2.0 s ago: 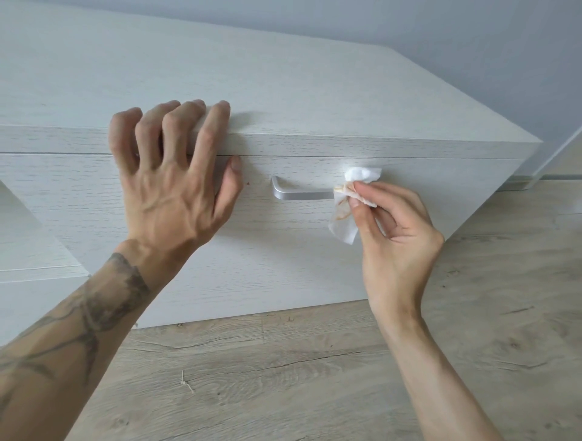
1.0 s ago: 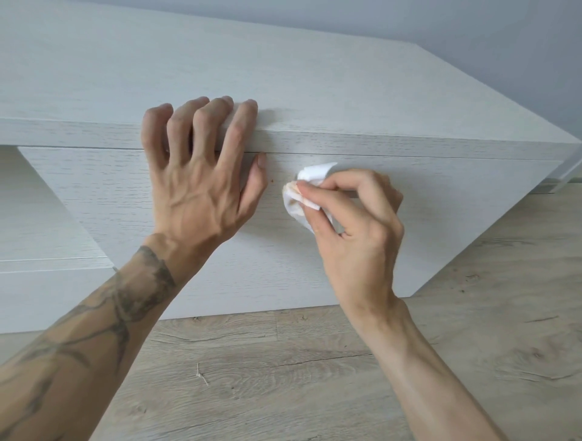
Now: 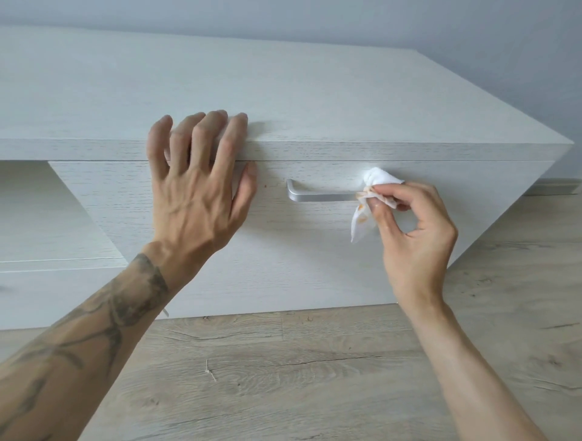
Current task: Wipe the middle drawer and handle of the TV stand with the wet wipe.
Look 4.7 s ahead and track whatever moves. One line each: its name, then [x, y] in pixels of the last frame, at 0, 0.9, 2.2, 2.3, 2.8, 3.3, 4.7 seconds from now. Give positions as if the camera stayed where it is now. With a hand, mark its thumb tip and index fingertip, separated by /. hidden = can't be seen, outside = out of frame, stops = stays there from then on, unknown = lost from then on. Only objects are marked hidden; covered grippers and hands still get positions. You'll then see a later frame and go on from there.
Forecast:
stained white wet wipe: [371, 198] [24, 227] outside outside outside outside outside
left hand: [241, 158]/[225, 113] outside outside outside outside outside outside
right hand: [375, 200]/[377, 190] [30, 220]/[16, 212] outside outside outside outside outside

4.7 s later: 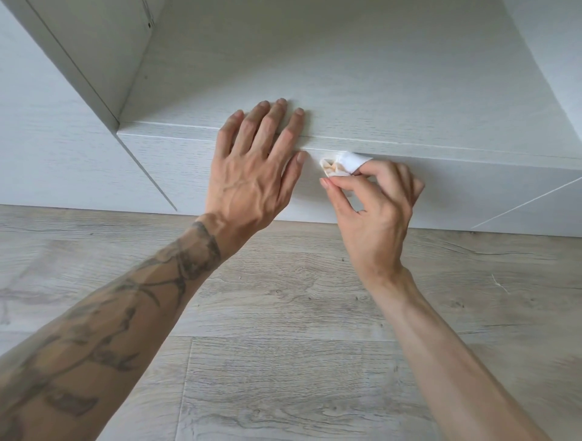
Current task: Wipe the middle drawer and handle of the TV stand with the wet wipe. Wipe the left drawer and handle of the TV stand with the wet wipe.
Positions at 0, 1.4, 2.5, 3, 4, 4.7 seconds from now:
stained white wet wipe: [342, 165] [378, 175] [409, 174] [405, 179] [402, 176] hidden
right hand: [332, 177]/[339, 180] [369, 185]/[372, 192] [410, 186]/[413, 174] [404, 193]/[410, 178] [412, 182]/[419, 168] unknown

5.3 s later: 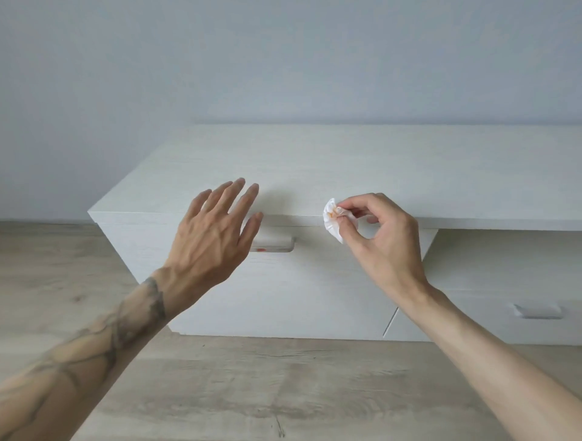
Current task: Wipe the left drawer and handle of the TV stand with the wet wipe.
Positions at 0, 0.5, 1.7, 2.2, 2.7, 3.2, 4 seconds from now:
stained white wet wipe: [335, 218] [278, 242] [281, 239] [268, 240] [266, 239] [260, 241] [243, 235]
left hand: [255, 213]/[249, 186] [220, 220]/[217, 195] [224, 220]/[210, 193] [224, 220]/[210, 193] [222, 221]/[210, 191] [211, 221]/[198, 192] [212, 220]/[199, 193]
right hand: [341, 219]/[338, 213] [286, 241]/[284, 231] [281, 246]/[283, 245] [267, 245]/[269, 247] [264, 246]/[266, 246] [259, 246]/[259, 249] [243, 238]/[242, 243]

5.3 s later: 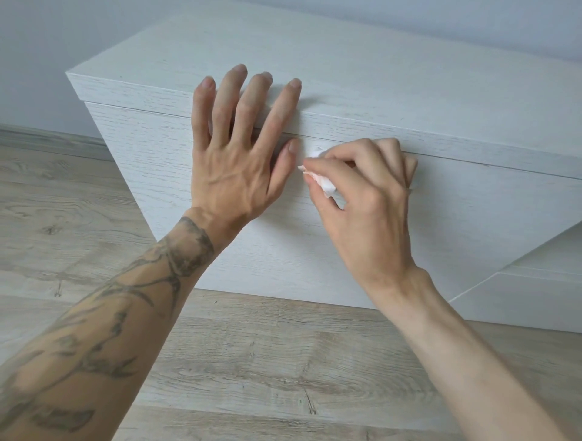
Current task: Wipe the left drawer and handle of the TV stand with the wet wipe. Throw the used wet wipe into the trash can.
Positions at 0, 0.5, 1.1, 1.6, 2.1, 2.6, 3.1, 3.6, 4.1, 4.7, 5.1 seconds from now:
stained white wet wipe: [319, 175] [337, 176] [421, 192] [417, 187] [384, 183] [332, 171] [435, 190] hidden hidden hidden hidden
left hand: [281, 129]/[273, 76] [281, 130]/[272, 76] [281, 132]/[273, 78] [281, 134]/[277, 76] [279, 131]/[276, 76] [279, 131]/[274, 78] [287, 132]/[282, 77] outside unknown
right hand: [319, 170]/[313, 167] [351, 185]/[344, 183] [427, 205]/[425, 201] [423, 191]/[426, 184] [387, 197]/[384, 191] [345, 188]/[336, 181] [441, 201]/[447, 192] unknown

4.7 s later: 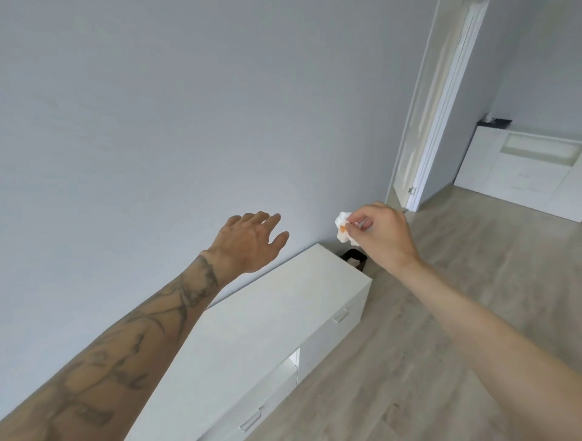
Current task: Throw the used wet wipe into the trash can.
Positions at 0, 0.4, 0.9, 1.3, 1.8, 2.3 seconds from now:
stained white wet wipe: [345, 227] [414, 176] [452, 143] [453, 133] [414, 142] [379, 186]
left hand: [285, 231]/[278, 212] [372, 180]/[363, 171] [418, 147]/[411, 141] [427, 141]/[418, 137] [399, 148]/[390, 146] [370, 190]/[362, 190]
right hand: [350, 226]/[348, 226] [418, 174]/[417, 174] [454, 142]/[453, 141] [456, 132]/[456, 132] [416, 141]/[416, 141] [380, 185]/[379, 185]

